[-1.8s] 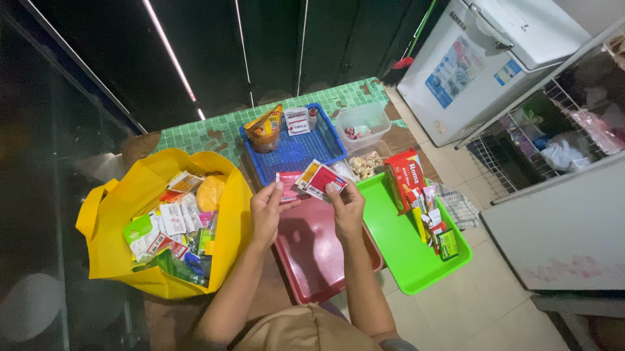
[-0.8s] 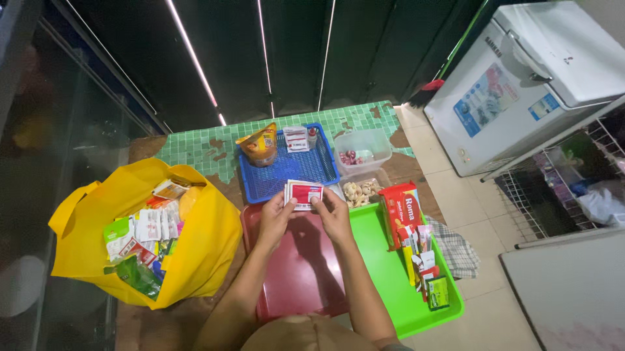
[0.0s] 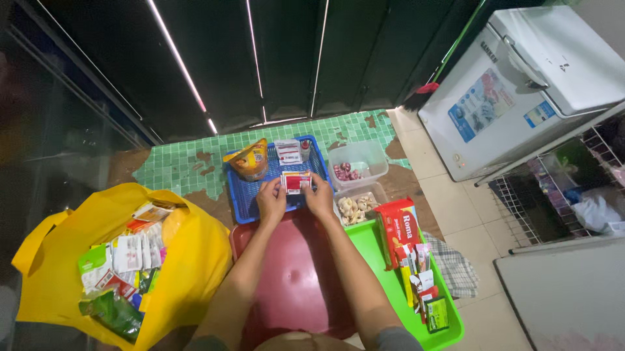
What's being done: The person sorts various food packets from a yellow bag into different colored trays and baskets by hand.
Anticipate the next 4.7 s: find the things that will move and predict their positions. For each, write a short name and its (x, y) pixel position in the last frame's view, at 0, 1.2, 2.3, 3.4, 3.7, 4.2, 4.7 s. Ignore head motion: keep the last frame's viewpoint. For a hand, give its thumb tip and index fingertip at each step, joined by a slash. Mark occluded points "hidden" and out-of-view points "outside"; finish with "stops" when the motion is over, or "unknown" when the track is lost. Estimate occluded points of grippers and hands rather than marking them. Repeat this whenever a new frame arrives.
stack of red and white sachets: (296, 182) (289, 162) stops
left hand: (283, 187)/(279, 178) (286, 159)/(273, 152) (290, 177)/(276, 162) (270, 221)/(258, 194) (254, 225)/(243, 198) (224, 244)/(215, 215) (190, 269)/(177, 239)
right hand: (304, 185)/(308, 171) (296, 161)/(300, 149) (300, 176)/(307, 160) (283, 215)/(294, 192) (264, 217)/(274, 194) (234, 232)/(240, 208) (208, 253)/(208, 229)

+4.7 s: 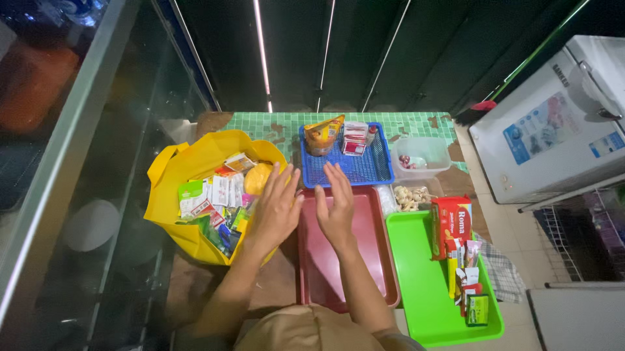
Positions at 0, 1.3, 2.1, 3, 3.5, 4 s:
stack of yellow and white sachets: (239, 163) (239, 163) hidden (227, 156) (229, 170) (237, 174)
left hand: (301, 198)/(296, 171) (219, 171)/(214, 151) (224, 172)/(225, 153) (220, 164)/(218, 152) (198, 157)/(215, 158) (207, 162)/(217, 156)
right hand: (319, 187)/(326, 166) (230, 171)/(230, 152) (226, 166)/(222, 151) (220, 159)/(223, 143) (228, 160)/(234, 149) (238, 168)/(247, 152)

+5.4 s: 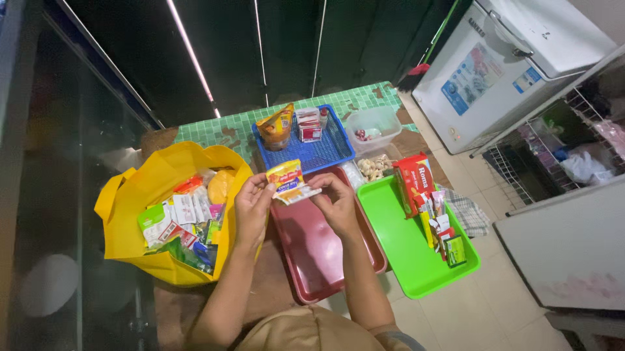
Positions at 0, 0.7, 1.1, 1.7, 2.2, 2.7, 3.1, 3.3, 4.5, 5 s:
stack of yellow and white sachets: (291, 183) (303, 181) (300, 185) (316, 176) (321, 163) (312, 144) stops
left hand: (272, 185)/(270, 174) (289, 188)/(289, 179) (289, 189)/(288, 181) (309, 173)/(311, 173) (313, 163)/(311, 158) (311, 142)/(305, 131) (313, 141)/(300, 125) (315, 142)/(298, 126) stops
right hand: (310, 194)/(313, 188) (311, 186)/(323, 166) (305, 188)/(306, 178) (330, 176)/(329, 168) (338, 159)/(337, 154) (325, 137)/(327, 134) (322, 133)/(323, 131) (321, 133)/(323, 131) (317, 138)/(323, 135) (317, 140)/(330, 130)

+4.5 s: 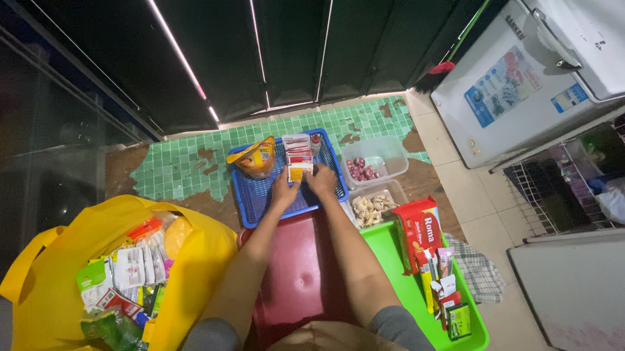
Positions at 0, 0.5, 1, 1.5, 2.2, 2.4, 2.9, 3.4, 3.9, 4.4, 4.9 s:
left hand: (301, 177)/(285, 159) (300, 179)/(284, 161) (305, 194)/(292, 170) (291, 228)/(274, 198) (248, 267)/(240, 235) (224, 285)/(213, 253) (167, 305)/(149, 275) (133, 286)/(123, 259) (112, 278)/(106, 252) (128, 302)/(132, 288) (151, 324)/(152, 300)
right hand: (304, 171)/(313, 165) (303, 174)/(320, 161) (317, 193)/(327, 176) (313, 219)/(322, 198) (271, 252)/(282, 228) (255, 262)/(264, 237) (246, 284)/(254, 259) (231, 285)/(238, 260) (165, 285)/(172, 260) (115, 318)/(117, 302) (153, 325)/(159, 310)

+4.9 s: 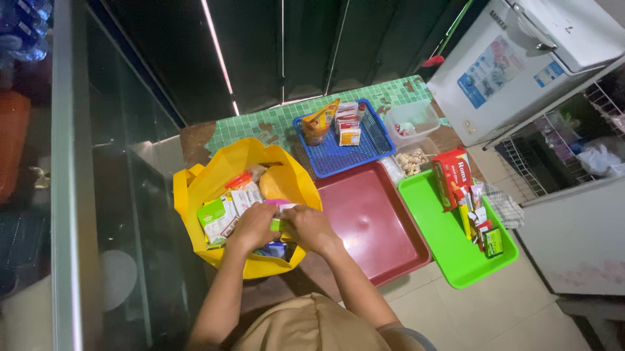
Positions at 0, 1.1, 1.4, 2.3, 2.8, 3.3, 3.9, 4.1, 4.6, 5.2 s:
stack of green and black sachets: (278, 224) (279, 197) (285, 198) (333, 200) (373, 198) (382, 197) (366, 187) (365, 183) (375, 167) (380, 155)
left hand: (276, 234)/(274, 217) (272, 200)/(273, 196) (267, 193)/(275, 193) (331, 202)/(326, 184) (371, 202)/(369, 183) (378, 198)/(376, 180) (361, 187)/(359, 171) (360, 184)/(357, 169) (370, 164)/(366, 154) (376, 158)/(370, 147)
right hand: (286, 229)/(287, 219) (289, 200)/(286, 189) (292, 200)/(293, 187) (343, 204)/(344, 189) (386, 201)/(385, 189) (401, 202)/(399, 190) (381, 190)/(380, 180) (381, 185)/(380, 175) (391, 166)/(390, 158) (396, 155)/(397, 146)

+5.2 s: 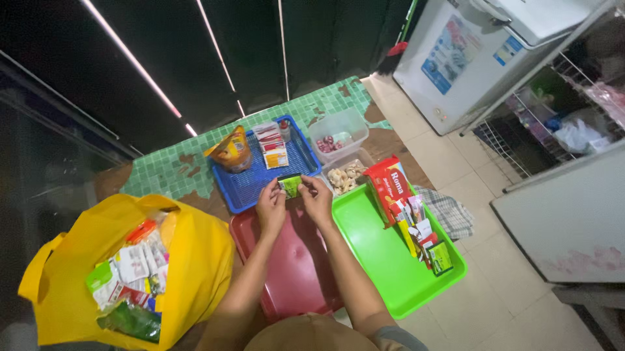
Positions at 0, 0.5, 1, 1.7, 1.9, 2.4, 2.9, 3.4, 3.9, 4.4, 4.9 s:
stack of green and black sachets: (290, 186) (326, 186) (340, 207) (380, 243) (399, 249) (446, 261) (442, 256) (435, 246) (435, 250) (442, 255) (444, 258)
left hand: (282, 191)/(276, 179) (316, 194)/(310, 178) (331, 216)/(325, 196) (368, 253)/(365, 233) (385, 257)/(384, 238) (435, 270)/(431, 250) (437, 269)/(431, 249) (430, 255)/(421, 234) (424, 253)/(417, 235) (417, 254)/(413, 238) (430, 277)/(437, 256)
right hand: (301, 186)/(303, 176) (336, 186)/(339, 176) (350, 207)/(353, 198) (391, 246)/(395, 235) (409, 251)/(413, 242) (456, 263)/(459, 255) (443, 264)/(453, 252) (435, 252)/(446, 240) (437, 257)/(450, 243) (433, 268)/(452, 246) (436, 260)/(451, 248)

